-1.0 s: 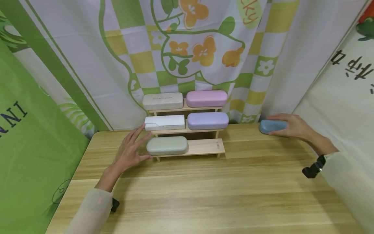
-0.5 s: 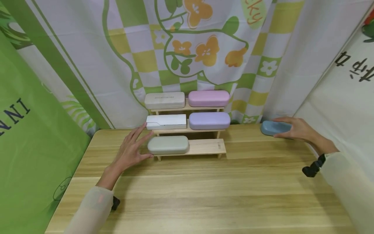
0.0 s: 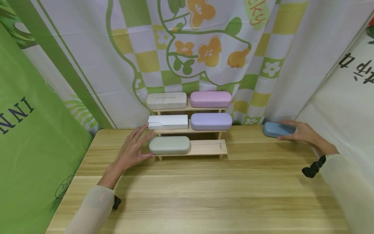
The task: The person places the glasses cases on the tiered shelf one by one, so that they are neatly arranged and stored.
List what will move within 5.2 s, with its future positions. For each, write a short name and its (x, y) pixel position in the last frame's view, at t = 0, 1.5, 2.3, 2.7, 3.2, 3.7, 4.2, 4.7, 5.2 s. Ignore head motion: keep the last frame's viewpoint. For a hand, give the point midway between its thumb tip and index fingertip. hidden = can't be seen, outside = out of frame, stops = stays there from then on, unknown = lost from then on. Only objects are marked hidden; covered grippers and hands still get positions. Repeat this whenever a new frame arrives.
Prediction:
blue glasses case: (280, 131) (281, 137) (280, 141) (275, 141) (267, 139) (257, 138) (247, 139) (238, 141) (229, 142)
right hand: (280, 130) (283, 136) (283, 140) (278, 140) (270, 139) (261, 139) (252, 140) (244, 142) (235, 142)

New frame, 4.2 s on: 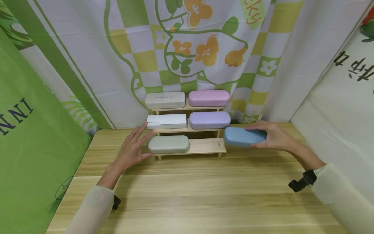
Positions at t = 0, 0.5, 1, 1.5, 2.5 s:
blue glasses case: (245, 137) (236, 139) (228, 141) (221, 142) (211, 143)
right hand: (250, 138) (242, 140) (233, 141) (227, 142) (217, 144)

